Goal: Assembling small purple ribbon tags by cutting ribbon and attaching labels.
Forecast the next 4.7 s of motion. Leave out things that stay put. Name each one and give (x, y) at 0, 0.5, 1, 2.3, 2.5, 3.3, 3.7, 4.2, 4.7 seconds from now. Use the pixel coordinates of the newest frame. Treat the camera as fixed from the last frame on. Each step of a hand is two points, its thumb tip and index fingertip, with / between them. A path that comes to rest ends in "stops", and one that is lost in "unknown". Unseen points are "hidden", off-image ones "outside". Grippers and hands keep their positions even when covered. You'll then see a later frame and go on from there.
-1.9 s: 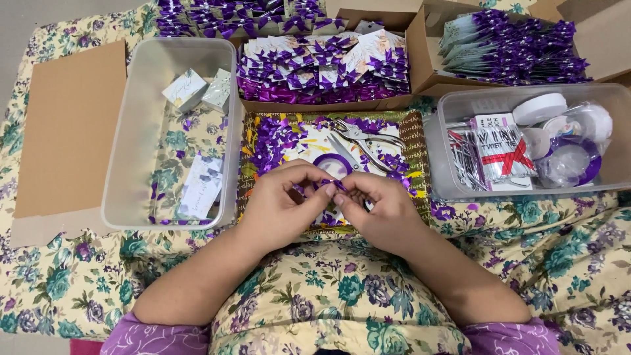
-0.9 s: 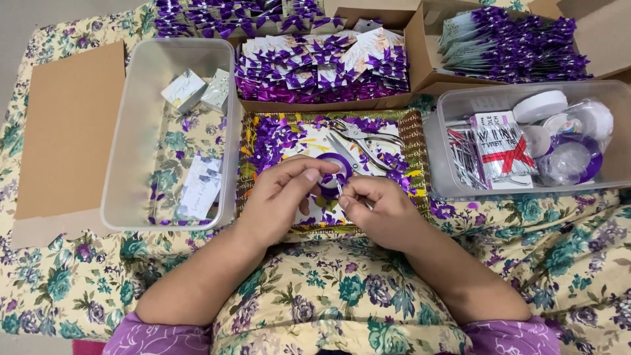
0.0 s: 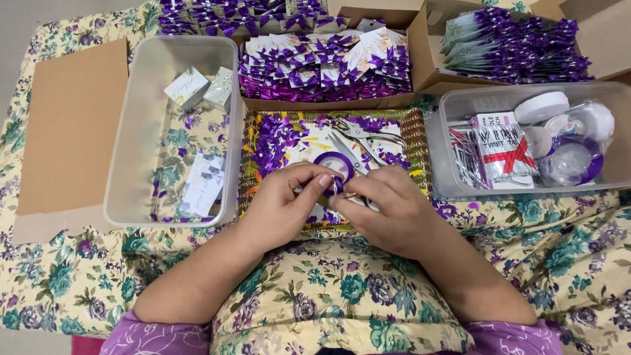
small purple ribbon bow: (337, 185) (349, 192) (353, 189) (343, 190) (342, 189) (339, 184) (337, 183) (341, 194) (356, 201)
left hand: (324, 177)/(337, 182) (341, 192)/(345, 190) (342, 200)/(347, 195) (336, 191)/(338, 186) (337, 187)/(338, 184) (329, 181)/(334, 180) (327, 182)/(330, 183) (332, 193)/(335, 192) (340, 203)/(350, 202)
right hand: (343, 201)/(332, 200) (354, 193)/(356, 185) (358, 183)/(350, 175) (341, 193)/(346, 207) (343, 191)/(347, 207) (342, 191)/(342, 209) (347, 185)/(342, 199) (345, 212)/(342, 209) (356, 196)/(347, 190)

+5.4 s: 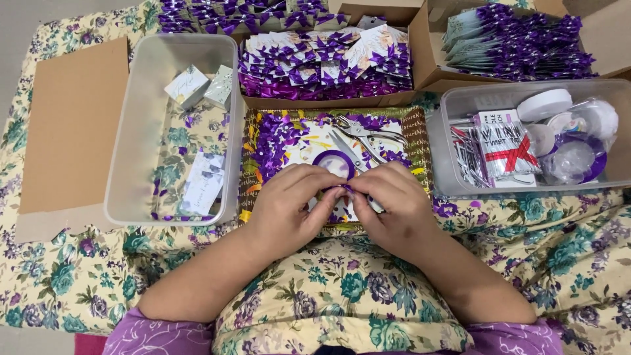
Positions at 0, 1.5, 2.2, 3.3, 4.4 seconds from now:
small purple ribbon bow: (347, 187) (334, 192) hidden hidden hidden
white printed name tag: (204, 181) (205, 180) (210, 175) (347, 188) (324, 168)
metal hole punch: (363, 131) (363, 131) (363, 131) (389, 145) (372, 164)
left hand: (337, 185)/(345, 179) (208, 185)/(187, 171) (206, 159)/(192, 160) (330, 172)/(333, 163) (326, 177)/(330, 164)
right hand: (356, 187)/(346, 183) (346, 196)/(335, 183) (373, 164)/(376, 124) (374, 170)/(373, 154) (379, 176)/(371, 163)

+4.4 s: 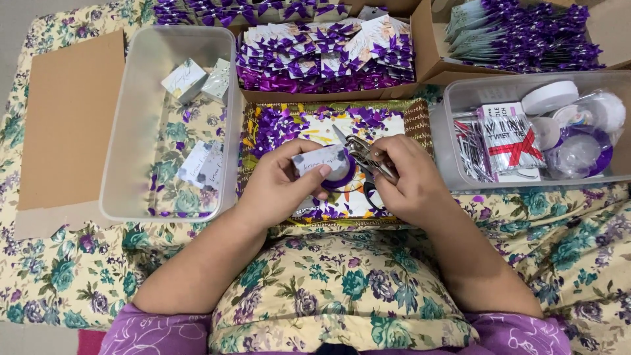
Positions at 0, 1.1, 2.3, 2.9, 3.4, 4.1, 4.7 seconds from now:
white printed name tag: (321, 163) (322, 166) (322, 167) (321, 167) (307, 148) (306, 143) (331, 168)
metal hole punch: (370, 158) (363, 170) (363, 170) (362, 170) (375, 157) (359, 144) (359, 144)
left hand: (324, 172)/(328, 158) (323, 170)/(330, 170) (323, 170)/(332, 171) (323, 171)/(330, 171) (299, 145)/(305, 140) (299, 144)/(303, 141) (330, 173)/(330, 155)
right hand: (378, 170)/(370, 157) (384, 167)/(368, 170) (385, 165)/(371, 170) (379, 165)/(370, 167) (372, 162)/(381, 140) (316, 211)/(310, 209) (369, 166)/(366, 152)

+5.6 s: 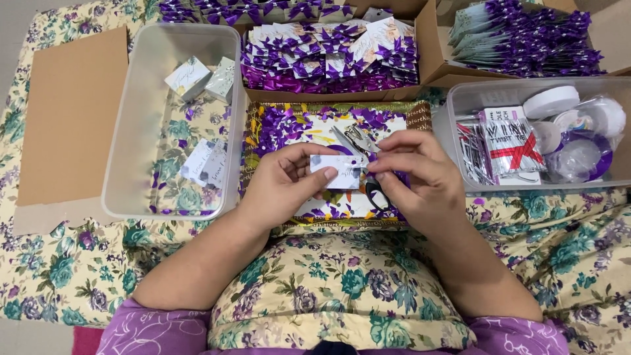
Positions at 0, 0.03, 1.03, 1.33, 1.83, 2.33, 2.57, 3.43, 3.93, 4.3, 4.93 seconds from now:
small purple ribbon bow: (372, 161) (371, 161) (358, 166) (360, 164) (353, 173) (352, 178) (351, 181) (345, 175) stops
white printed name tag: (336, 172) (336, 172) (335, 174) (339, 177) (334, 183) (332, 186) (332, 188) (331, 191) (331, 193) stops
left hand: (332, 174)/(333, 157) (332, 175)/(334, 157) (335, 179)/(337, 158) (338, 182)/(340, 163) (343, 189)/(343, 168) (338, 179)/(337, 172) (339, 182)/(339, 176) (337, 183)/(338, 179) stops
right hand: (377, 168)/(373, 164) (377, 167)/(372, 165) (372, 176)/(358, 167) (371, 167)/(367, 160) (363, 176)/(363, 162) (364, 181)/(345, 167) (360, 176)/(351, 164) (354, 184)/(352, 171) (347, 186)/(347, 179) (353, 184)/(352, 175) (353, 182)/(354, 178)

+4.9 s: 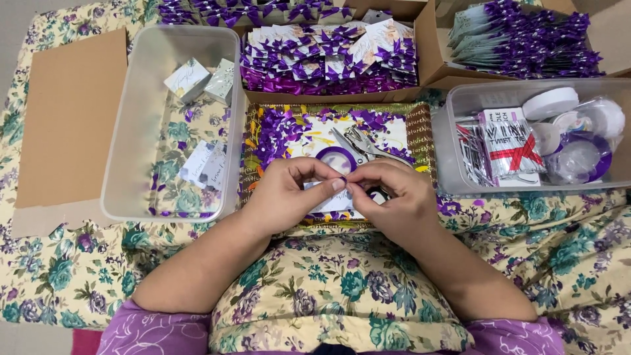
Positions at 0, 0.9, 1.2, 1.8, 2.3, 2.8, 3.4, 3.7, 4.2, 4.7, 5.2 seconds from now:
small purple ribbon bow: (345, 180) (355, 193) (356, 193) (355, 194) (350, 189) (356, 188) (357, 177) (359, 175) (373, 171) (519, 3) (466, 14)
white printed name tag: (332, 198) (336, 200) (335, 201) (338, 201) (334, 201) (335, 201) (345, 194) (345, 191) (357, 179) (489, 3) (446, 13)
left hand: (337, 188)/(340, 184) (345, 191)/(346, 183) (344, 192)/(345, 188) (342, 195)/(348, 192) (341, 193)/(344, 190) (338, 192)/(343, 188) (344, 200)/(346, 155) (343, 196)/(345, 154) (343, 192)/(343, 149) (323, 191)/(328, 155) (319, 188)/(325, 161)
right hand: (352, 184)/(353, 179) (363, 183)/(352, 185) (360, 183)/(353, 188) (361, 189)/(355, 198) (357, 192)/(352, 193) (368, 183)/(357, 182) (366, 179)/(355, 191) (370, 180)/(361, 193) (382, 169)/(372, 164) (529, 8)/(539, 3) (474, 16)/(485, 6)

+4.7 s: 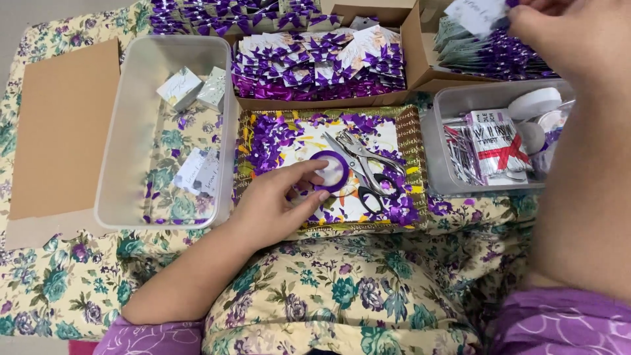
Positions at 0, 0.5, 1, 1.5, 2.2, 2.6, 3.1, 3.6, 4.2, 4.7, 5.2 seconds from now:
small purple ribbon bow: (509, 10) (458, 21) (463, 62) (467, 62) hidden hidden hidden hidden hidden hidden hidden
white printed name tag: (477, 14) (436, 22) (444, 58) (447, 62) (443, 70) stops
purple ribbon piece: hidden hidden hidden hidden hidden hidden hidden (318, 194) (323, 192) (322, 195) (327, 180)
left hand: (320, 197)/(324, 162) (316, 194)/(321, 167) (317, 195)/(322, 170) (317, 196)/(322, 174) (316, 195)/(319, 175) (313, 189)/(318, 171) (303, 191)/(324, 159) (305, 200)/(328, 174) (323, 202)/(325, 185) (323, 204)/(325, 156) (314, 188)/(317, 177)
right hand: (519, 15)/(528, 10) (465, 23)/(476, 13) (480, 66)/(477, 48) (482, 65)/(479, 45) (495, 66)/(467, 60) (490, 60)/(462, 46) (340, 200)/(349, 197) (330, 205)/(326, 201) (331, 198)/(330, 189) (328, 195)/(323, 186) (331, 184)/(323, 165)

